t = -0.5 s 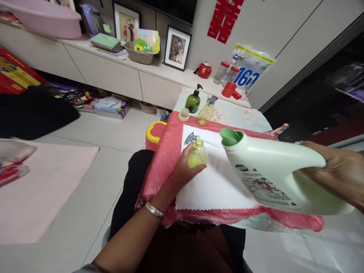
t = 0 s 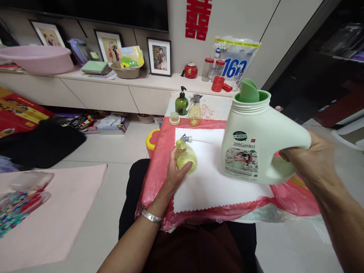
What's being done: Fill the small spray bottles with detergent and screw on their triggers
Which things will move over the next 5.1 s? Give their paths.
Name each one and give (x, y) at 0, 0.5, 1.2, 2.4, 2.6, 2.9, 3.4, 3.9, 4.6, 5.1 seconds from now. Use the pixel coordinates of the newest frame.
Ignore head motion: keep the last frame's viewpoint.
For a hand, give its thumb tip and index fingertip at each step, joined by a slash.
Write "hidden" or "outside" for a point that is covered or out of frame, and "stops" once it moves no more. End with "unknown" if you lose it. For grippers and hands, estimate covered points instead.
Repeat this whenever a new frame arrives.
large pale green detergent jug: (259, 143) (244, 145) (260, 147) stops
small yellow ribbed spray bottle: (185, 158) (189, 161) (190, 161) (191, 161) (191, 161) (191, 161) (191, 161) (190, 162) (190, 163) (193, 168)
grey and green spray trigger: (185, 139) (185, 139) (185, 139) (196, 111) (241, 83) (224, 105) (205, 134) (200, 148) (199, 149) (197, 150)
left hand: (191, 162)/(181, 147) (197, 167)/(186, 149) (197, 167)/(186, 149) (198, 168)/(188, 150) (198, 168)/(189, 150) (198, 167)/(189, 149) (199, 167)/(190, 150) (199, 167)/(189, 149) (198, 168)/(194, 149) (190, 153)/(193, 145)
right hand: (280, 146)/(284, 144) (263, 151)/(264, 151) (245, 165)/(241, 157) (198, 116)/(194, 106) (230, 92)/(225, 86) (216, 112)/(214, 105) (199, 140)/(196, 131) (195, 153)/(194, 143) (195, 154)/(193, 145) (199, 153)/(196, 145)

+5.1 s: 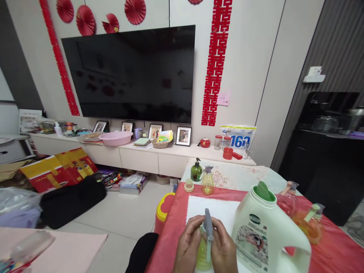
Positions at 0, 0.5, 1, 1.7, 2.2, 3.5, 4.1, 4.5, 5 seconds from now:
right hand: (211, 230)/(207, 219) (208, 233)/(206, 221) (209, 234)/(209, 222) (209, 232)/(205, 220) (206, 232)/(205, 232) (208, 234)/(205, 227) (209, 233)/(204, 222) stops

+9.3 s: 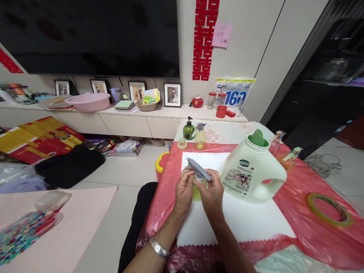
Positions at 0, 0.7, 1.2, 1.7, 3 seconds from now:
small yellow ribbed spray bottle: (197, 190) (197, 190) (197, 190) (198, 191) (222, 213)
grey and green spray trigger: (198, 170) (199, 169) (200, 169) (200, 169) (218, 183)
left hand: (194, 175)/(196, 174) (194, 175)/(197, 172) (194, 175)/(198, 172) (193, 175)/(198, 171) (234, 232)/(218, 195)
right hand: (196, 178)/(201, 173) (195, 179)/(199, 172) (198, 178)/(197, 169) (196, 179)/(197, 170) (217, 218)/(220, 192)

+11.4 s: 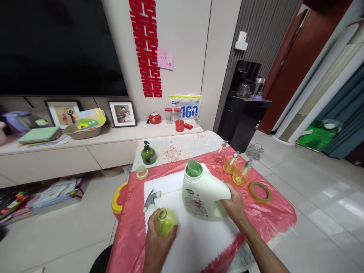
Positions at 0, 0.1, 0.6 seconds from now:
large pale green detergent jug: (205, 193) (205, 196) (227, 207)
right hand: (220, 195)/(218, 193) (223, 195)/(220, 192) (240, 200)/(233, 192)

